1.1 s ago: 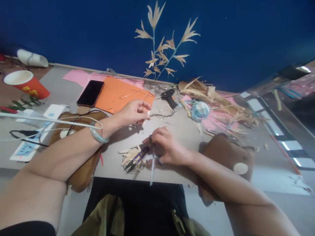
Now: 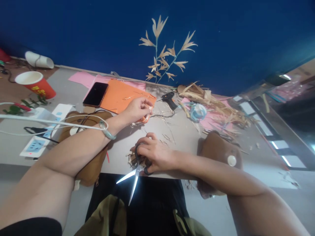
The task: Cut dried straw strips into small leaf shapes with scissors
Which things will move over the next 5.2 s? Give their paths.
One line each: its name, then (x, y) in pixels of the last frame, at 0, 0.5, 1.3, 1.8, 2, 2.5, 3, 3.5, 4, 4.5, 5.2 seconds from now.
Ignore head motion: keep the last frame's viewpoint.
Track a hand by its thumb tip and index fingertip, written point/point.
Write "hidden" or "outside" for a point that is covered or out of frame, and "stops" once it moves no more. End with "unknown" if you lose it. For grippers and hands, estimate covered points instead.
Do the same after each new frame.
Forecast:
black-handled scissors: (137, 170) (131, 161) (169, 121) (170, 118) (177, 113) (178, 127) (170, 128) (172, 121) (174, 111) (175, 111) (166, 115)
left hand: (151, 112)/(153, 107) (151, 108)/(150, 102) (152, 109)/(149, 101) (155, 111)/(151, 107) (155, 111)/(151, 108) stops
right hand: (143, 167)/(136, 157) (139, 160)/(133, 148) (164, 128)/(163, 128) (163, 122)/(167, 121) (171, 121)/(176, 121) (172, 132)/(177, 129) (166, 136)/(170, 130) (168, 128)/(171, 126) (167, 116)/(173, 116) (169, 118)/(174, 117) (162, 120)/(169, 119)

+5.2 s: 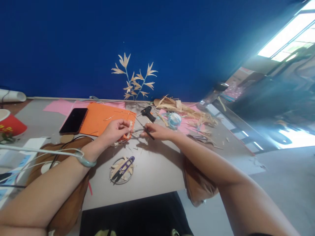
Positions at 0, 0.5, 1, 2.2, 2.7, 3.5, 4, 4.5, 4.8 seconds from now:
black-handled scissors: (144, 129) (143, 126) (146, 129) (144, 129) (150, 122) (151, 128) (151, 129) (144, 136) (144, 136)
small pale straw piece: (131, 125) (130, 124) (130, 125) (132, 127) (131, 125) (136, 131) (137, 131) (130, 122) (130, 122)
left hand: (134, 129)/(130, 127) (133, 127)/(128, 126) (134, 128)/(129, 127) (135, 130)/(131, 130) (134, 127)/(130, 127) (138, 128)/(134, 129) (142, 135)/(138, 134) (132, 121)/(127, 123) (132, 122)/(127, 123)
right hand: (142, 135)/(148, 132) (137, 132)/(145, 130) (155, 135)/(155, 132) (151, 134)/(150, 132) (147, 129)/(150, 126) (139, 138)/(145, 133) (139, 134)/(146, 132) (140, 141)/(147, 140) (139, 142)/(148, 141)

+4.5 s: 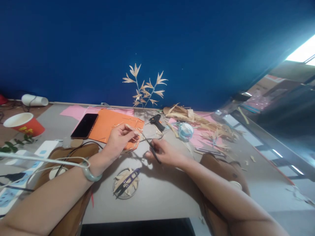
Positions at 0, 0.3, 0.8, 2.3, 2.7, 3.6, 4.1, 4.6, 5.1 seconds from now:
black-handled scissors: (151, 147) (151, 148) (150, 146) (157, 139) (165, 136) (162, 139) (151, 143) (149, 147) (148, 147)
small pale straw piece: (137, 132) (137, 133) (137, 132) (139, 134) (146, 141) (148, 148) (142, 134) (140, 134) (139, 133)
left hand: (139, 132)/(134, 133) (139, 132)/(134, 133) (139, 132)/(134, 133) (140, 132)/(134, 133) (147, 141)/(143, 142) (148, 151)/(147, 152) (143, 136)/(141, 138) stops
right hand: (146, 153)/(154, 153) (146, 154)/(155, 154) (145, 155)/(155, 154) (146, 149)/(154, 145) (149, 143)/(154, 140) (149, 145)/(155, 142) (144, 151)/(154, 151) (143, 156)/(153, 155) (143, 154)/(153, 155)

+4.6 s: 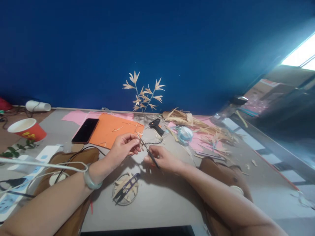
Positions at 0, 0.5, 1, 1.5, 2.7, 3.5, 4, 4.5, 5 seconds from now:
black-handled scissors: (148, 151) (148, 151) (153, 141) (153, 143) (140, 173) (142, 175) (140, 173) (140, 173) (137, 175)
left hand: (141, 139)/(140, 141) (141, 138)/(139, 141) (137, 135)/(135, 138) (136, 134)/(132, 137) (123, 176)/(120, 178) (121, 174)/(122, 178) (124, 173)/(128, 176) (121, 170)/(123, 174) unknown
right hand: (142, 161)/(153, 159) (142, 158)/(152, 159) (145, 148)/(153, 151) (145, 147)/(154, 150) (138, 177)/(141, 170) stops

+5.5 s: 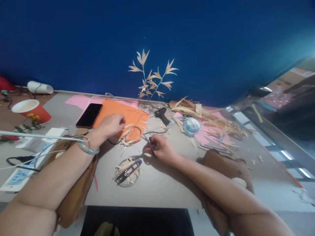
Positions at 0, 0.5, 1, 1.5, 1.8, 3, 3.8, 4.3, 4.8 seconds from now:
black-handled scissors: (150, 144) (154, 138) (149, 150) (150, 150) (150, 150) (151, 150) (152, 150) (150, 152) (146, 155)
small pale straw strip: hidden hidden hidden hidden hidden (135, 141) (134, 154) (135, 155) (131, 162)
left hand: (122, 125)/(124, 124) (130, 129)/(129, 128) (127, 144)/(128, 144) (126, 143)/(125, 144) (128, 142)/(127, 143) (133, 142)/(129, 144) (131, 152)/(133, 153) (127, 155)/(131, 158) (124, 160)/(127, 164)
right hand: (146, 149)/(153, 147) (149, 145)/(155, 142) (144, 157)/(149, 151) (145, 155)/(151, 151) (144, 155)/(150, 151) (144, 156)/(149, 151) (142, 158)/(147, 152) (140, 161)/(147, 153) (140, 164)/(145, 157)

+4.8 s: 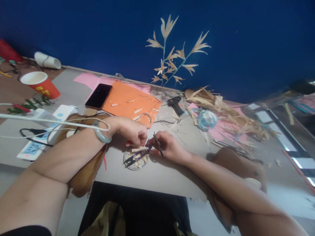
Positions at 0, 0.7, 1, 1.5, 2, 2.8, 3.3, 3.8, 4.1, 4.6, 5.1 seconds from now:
black-handled scissors: (157, 143) (160, 143) (159, 143) (156, 150) (158, 152) (165, 140) (163, 140) (164, 139) (164, 139) (175, 131) (172, 132)
small pale straw piece: hidden hidden hidden hidden hidden hidden hidden hidden (140, 131) (152, 135) (149, 124)
left hand: (135, 145)/(137, 150) (137, 146)/(139, 149) (135, 143)/(135, 146) (134, 145)/(131, 146) (135, 148)/(134, 152) (135, 125)/(135, 126) (132, 124)/(133, 126) (132, 127)/(132, 128) (133, 130)/(133, 130) (149, 135)/(149, 135) (146, 128)/(145, 129)
right hand: (150, 151)/(156, 145) (150, 152)/(154, 145) (151, 151)/(155, 145) (150, 153)/(156, 148) (151, 152)/(154, 148) (155, 143)/(159, 140) (153, 144)/(158, 141) (155, 143)/(158, 141) (155, 142)/(159, 140) (159, 137)/(166, 132) (158, 137)/(164, 133)

